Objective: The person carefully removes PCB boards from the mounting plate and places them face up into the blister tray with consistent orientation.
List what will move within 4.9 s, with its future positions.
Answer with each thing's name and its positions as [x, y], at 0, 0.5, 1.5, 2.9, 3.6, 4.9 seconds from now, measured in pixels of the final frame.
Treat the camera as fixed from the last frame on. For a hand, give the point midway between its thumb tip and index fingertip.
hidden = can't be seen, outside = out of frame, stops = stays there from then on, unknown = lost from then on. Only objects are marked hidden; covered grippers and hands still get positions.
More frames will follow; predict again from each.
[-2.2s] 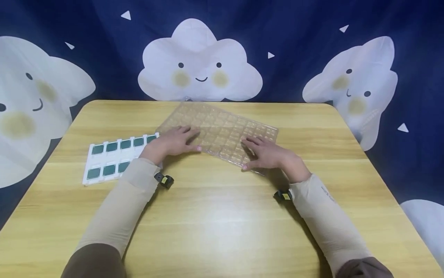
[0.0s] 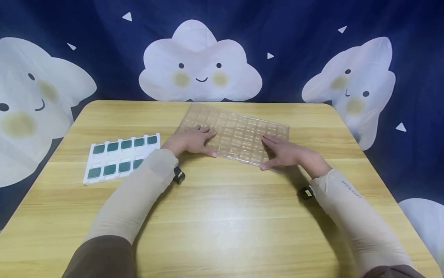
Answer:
clear plastic blister tray: [233, 135] [238, 139] [252, 147] [263, 152] [266, 152] [281, 151]
left hand: [216, 142] [219, 147] [226, 162] unknown

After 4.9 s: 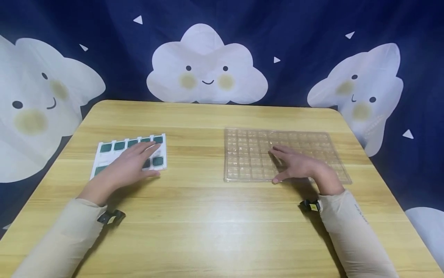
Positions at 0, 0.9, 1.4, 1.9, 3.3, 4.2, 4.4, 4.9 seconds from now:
white PCB mounting plate: [130, 157] [131, 156] [136, 156] [143, 155] [143, 155] [143, 155] [144, 155] [150, 156]
small green PCB board: [158, 140] [157, 140] [163, 140] [171, 140] [170, 140] [169, 140] [171, 140] [176, 140]
small green PCB board: [157, 161] [157, 161] [163, 161] [171, 161] [170, 161] [170, 161] [171, 161] [177, 161]
left hand: [157, 159] [146, 161] [151, 161] [159, 160] [135, 162] [131, 164] [131, 165] [137, 165]

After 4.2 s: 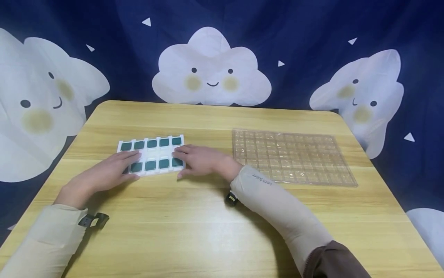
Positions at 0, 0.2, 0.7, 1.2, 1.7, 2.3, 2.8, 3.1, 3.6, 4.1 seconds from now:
white PCB mounting plate: [151, 156] [152, 156] [157, 157] [165, 158] [171, 159] [179, 160] [187, 159] [193, 160] [201, 161] [207, 165]
small green PCB board: [176, 141] [177, 141] [183, 141] [191, 142] [195, 144] [204, 145] [212, 146] [218, 147] [226, 149] [232, 154]
small green PCB board: [177, 162] [178, 162] [183, 162] [192, 163] [196, 165] [205, 166] [213, 167] [218, 169] [226, 172] [232, 177]
left hand: [137, 165] [137, 166] [143, 166] [150, 169] [155, 170] [164, 170] unknown
right hand: [172, 165] [174, 164] [179, 163] [188, 165] [194, 166] [203, 168] [211, 169] [216, 171] [224, 173] [232, 176]

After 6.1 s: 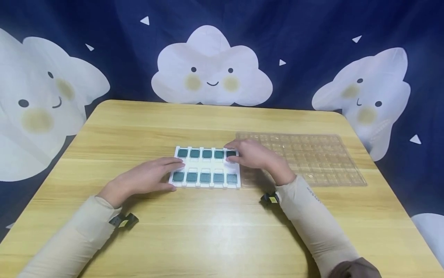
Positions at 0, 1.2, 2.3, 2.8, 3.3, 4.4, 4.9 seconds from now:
small green PCB board: [231, 154] [231, 154] [231, 155] [232, 154] [234, 149] [240, 143] [241, 141]
right hand: [224, 154] [227, 156] [227, 156] [227, 155] [229, 151] [237, 143] [238, 140]

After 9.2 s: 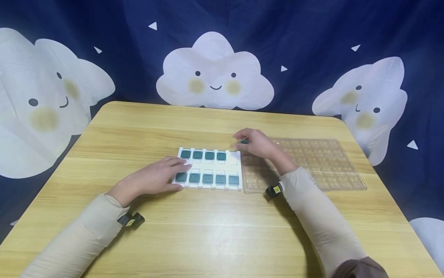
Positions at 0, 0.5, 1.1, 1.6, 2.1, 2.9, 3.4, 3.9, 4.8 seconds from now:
right hand: [233, 142] [228, 149] [230, 163] [231, 173] [232, 179] [232, 183] [231, 182] [232, 182] [235, 175]

